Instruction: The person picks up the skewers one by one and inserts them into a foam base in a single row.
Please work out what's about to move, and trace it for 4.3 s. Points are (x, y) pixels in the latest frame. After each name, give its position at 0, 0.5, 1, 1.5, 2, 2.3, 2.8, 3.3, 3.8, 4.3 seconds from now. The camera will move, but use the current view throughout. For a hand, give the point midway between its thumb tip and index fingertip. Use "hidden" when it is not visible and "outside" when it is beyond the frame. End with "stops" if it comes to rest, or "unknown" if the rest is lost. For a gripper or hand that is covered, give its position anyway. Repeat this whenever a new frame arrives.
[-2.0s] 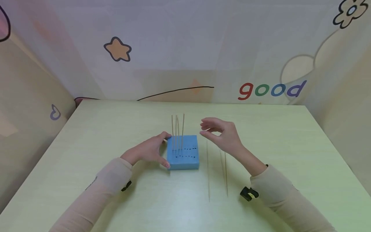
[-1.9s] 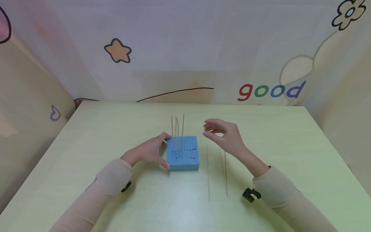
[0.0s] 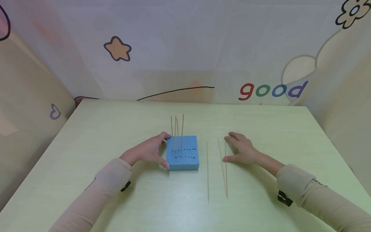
thin wooden skewer: (226, 168) (225, 166) (229, 164) (229, 158) (225, 143) (218, 129) (201, 126) (189, 126) (188, 127) (186, 131)
right hand: (224, 146) (224, 146) (229, 134) (229, 122) (222, 117) (216, 114) (201, 116) (189, 120) (187, 122) (185, 126)

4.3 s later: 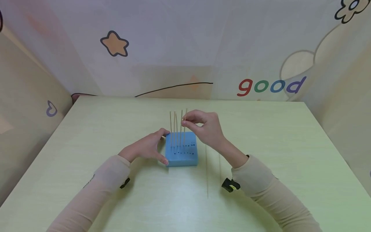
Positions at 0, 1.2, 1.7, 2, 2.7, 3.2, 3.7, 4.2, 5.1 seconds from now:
thin wooden skewer: (220, 164) (220, 164) (220, 164) (220, 164) (220, 162) (222, 159) (222, 144) (215, 135) (192, 123)
right hand: (184, 123) (212, 132) (218, 141) (218, 140) (219, 141) (221, 130) (224, 118) (217, 117) (194, 114)

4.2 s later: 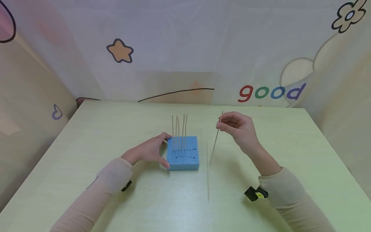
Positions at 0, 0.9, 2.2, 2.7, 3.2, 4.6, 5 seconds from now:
thin wooden skewer: (216, 139) (194, 127) (188, 132) stops
thin wooden skewer: (208, 171) (208, 171) (208, 171) (208, 171) (208, 171) (210, 167) (212, 165)
right hand: (218, 121) (196, 118) (198, 125) (210, 133) (209, 144) (211, 141) (212, 135)

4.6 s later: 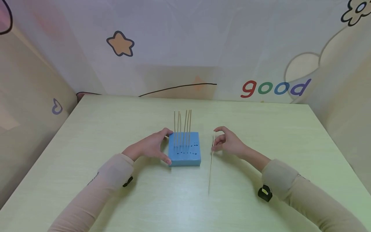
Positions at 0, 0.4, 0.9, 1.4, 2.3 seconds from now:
thin wooden skewer: (212, 164) (214, 161) (215, 153) (214, 136) (201, 121)
right hand: (213, 138) (214, 132) (216, 129) (215, 122) (202, 116)

